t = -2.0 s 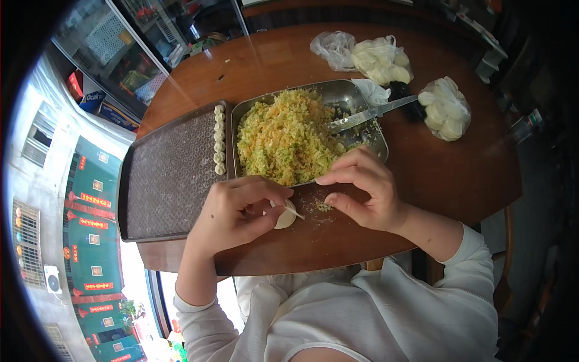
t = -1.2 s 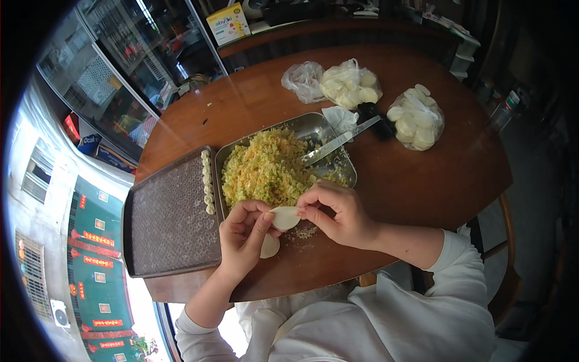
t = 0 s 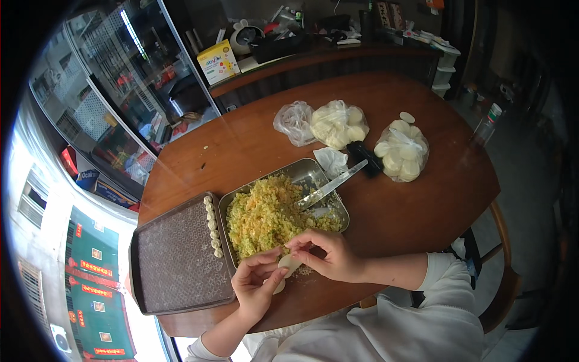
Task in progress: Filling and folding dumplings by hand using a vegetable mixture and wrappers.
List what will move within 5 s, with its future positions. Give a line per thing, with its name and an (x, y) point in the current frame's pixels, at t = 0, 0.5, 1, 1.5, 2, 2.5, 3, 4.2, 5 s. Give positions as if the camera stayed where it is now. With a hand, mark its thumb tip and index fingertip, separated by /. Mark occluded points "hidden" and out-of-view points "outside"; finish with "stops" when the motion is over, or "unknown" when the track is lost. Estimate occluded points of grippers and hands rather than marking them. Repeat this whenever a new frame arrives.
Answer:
round dumpling wrapper: (289, 264) (290, 264) (287, 262) (286, 263) (295, 259) (302, 252) (310, 257) (320, 272) (280, 234)
left hand: (283, 271)/(272, 258) (285, 268)/(284, 261) (277, 262)/(278, 257) (276, 265)/(278, 259) (288, 252)/(290, 249) (294, 249)/(297, 246) (304, 265)/(304, 254) (313, 269)/(320, 266) (271, 241)/(277, 229)
right hand: (296, 255)/(293, 246) (299, 260)/(294, 244) (296, 256)/(293, 252) (293, 254)/(289, 249) (300, 253)/(300, 247) (303, 238)/(304, 234) (383, 138)/(384, 135) (349, 170)/(344, 175) (364, 153)/(355, 161)

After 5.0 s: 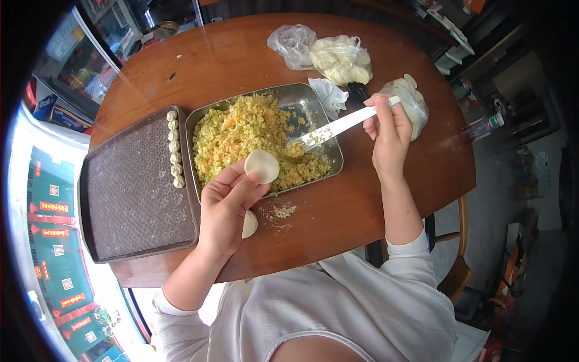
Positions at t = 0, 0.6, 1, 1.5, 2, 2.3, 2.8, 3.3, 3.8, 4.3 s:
round dumpling wrapper: (261, 167) (261, 164) (258, 166) (259, 176) (259, 179) (261, 176) (275, 179) (282, 186) stops
flat metal filling spatula: (344, 123) (335, 155) (311, 195) (310, 215) (320, 210) (352, 132) (330, 121) (324, 123) stops
left hand: (251, 174)/(258, 159) (248, 171)/(259, 157) (251, 170)/(259, 160) (254, 175)/(259, 168) (253, 175)/(259, 169) (255, 175)/(262, 167) (264, 178)/(276, 170) (268, 182)/(281, 175) (272, 186)/(282, 176) (279, 193)/(283, 177)
right hand: (383, 99)/(369, 103) (381, 160)/(373, 151) (344, 247)/(341, 227) (336, 272)/(336, 255) (350, 262)/(353, 240) (397, 147)/(396, 139) (361, 98)/(358, 97) (318, 166)/(320, 161) (298, 194)/(295, 189) (297, 189)/(295, 185)

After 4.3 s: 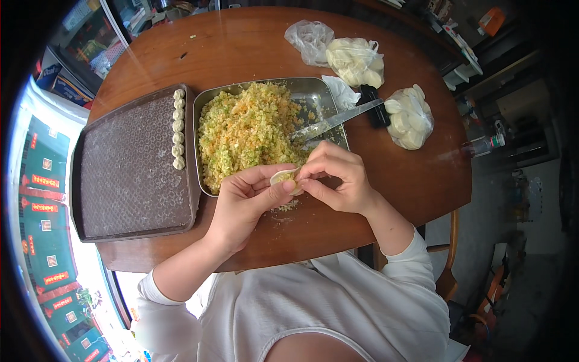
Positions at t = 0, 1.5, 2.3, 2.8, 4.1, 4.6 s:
right hand: (304, 182)/(303, 178) (300, 174)/(303, 171) (303, 172)/(302, 165) (299, 179)/(302, 169) (299, 180)/(300, 173) (299, 184)/(293, 176)

